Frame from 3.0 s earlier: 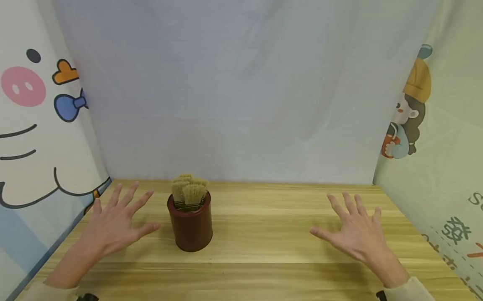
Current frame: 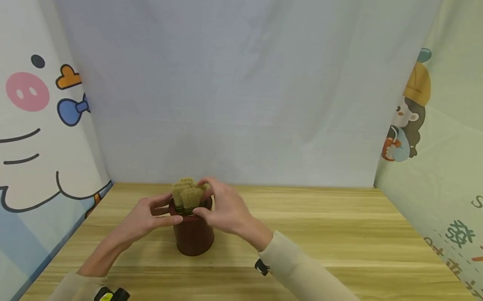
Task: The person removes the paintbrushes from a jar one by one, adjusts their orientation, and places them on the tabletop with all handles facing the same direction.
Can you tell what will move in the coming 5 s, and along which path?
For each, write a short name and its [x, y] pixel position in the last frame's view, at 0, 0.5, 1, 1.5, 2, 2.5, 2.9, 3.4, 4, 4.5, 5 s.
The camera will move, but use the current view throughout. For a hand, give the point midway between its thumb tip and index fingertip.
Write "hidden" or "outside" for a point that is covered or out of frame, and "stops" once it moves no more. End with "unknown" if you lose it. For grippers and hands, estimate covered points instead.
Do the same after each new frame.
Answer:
orange-handled paintbrush: [192, 204] [191, 204] [191, 204] [192, 205] [196, 199] [200, 182] [210, 168] [232, 174] [241, 199] [241, 214] [238, 222]
right hand: [195, 196] [192, 194] [191, 195] [193, 189] [196, 181] [201, 160] [212, 146] [233, 150] [241, 172] [241, 185] [237, 192]

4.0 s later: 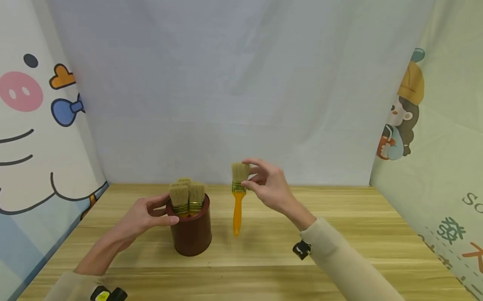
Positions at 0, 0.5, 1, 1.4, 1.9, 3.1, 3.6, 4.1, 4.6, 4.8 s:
orange-handled paintbrush: [239, 198] [238, 214] [235, 222] [232, 226] [231, 230] [229, 235] stops
right hand: [238, 172] [238, 185] [234, 192] [232, 197] [231, 200] [229, 207] stops

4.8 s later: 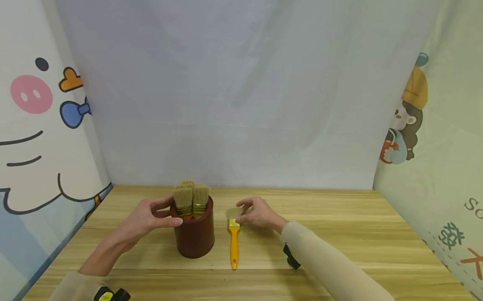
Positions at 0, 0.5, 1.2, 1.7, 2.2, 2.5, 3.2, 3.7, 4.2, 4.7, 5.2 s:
right hand: [234, 209] [237, 203] [230, 202] [217, 199] [202, 193] [200, 190] [199, 191] [202, 187] [190, 197] [189, 196] [185, 197]

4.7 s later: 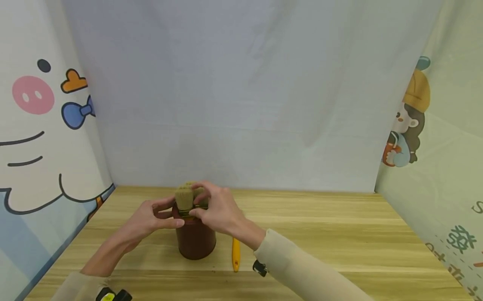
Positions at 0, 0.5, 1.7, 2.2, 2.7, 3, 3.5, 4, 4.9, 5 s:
orange-handled paintbrush: [185, 208] [184, 209] [186, 209] [191, 207] [197, 199] [202, 189] [217, 176] [238, 189] [255, 222] [256, 224]
right hand: [190, 198] [186, 199] [186, 200] [192, 192] [199, 179] [204, 167] [221, 153] [240, 163] [254, 193] [255, 195]

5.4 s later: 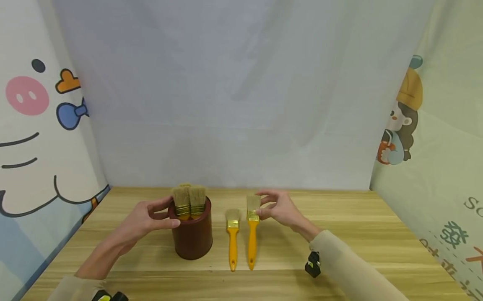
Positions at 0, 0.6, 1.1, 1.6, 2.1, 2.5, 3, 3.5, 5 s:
right hand: [252, 200] [250, 208] [248, 212] [248, 212] [248, 212] [250, 205] [237, 198] [219, 199] [196, 194]

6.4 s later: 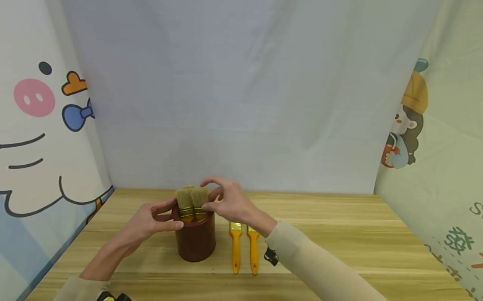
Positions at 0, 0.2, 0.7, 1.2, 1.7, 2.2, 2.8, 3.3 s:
orange-handled paintbrush: [200, 208] [200, 206] [201, 204] [201, 203] [204, 189] [224, 178] [255, 203] [268, 220]
right hand: [200, 194] [200, 192] [200, 185] [201, 178] [207, 163] [227, 153] [254, 175] [264, 192]

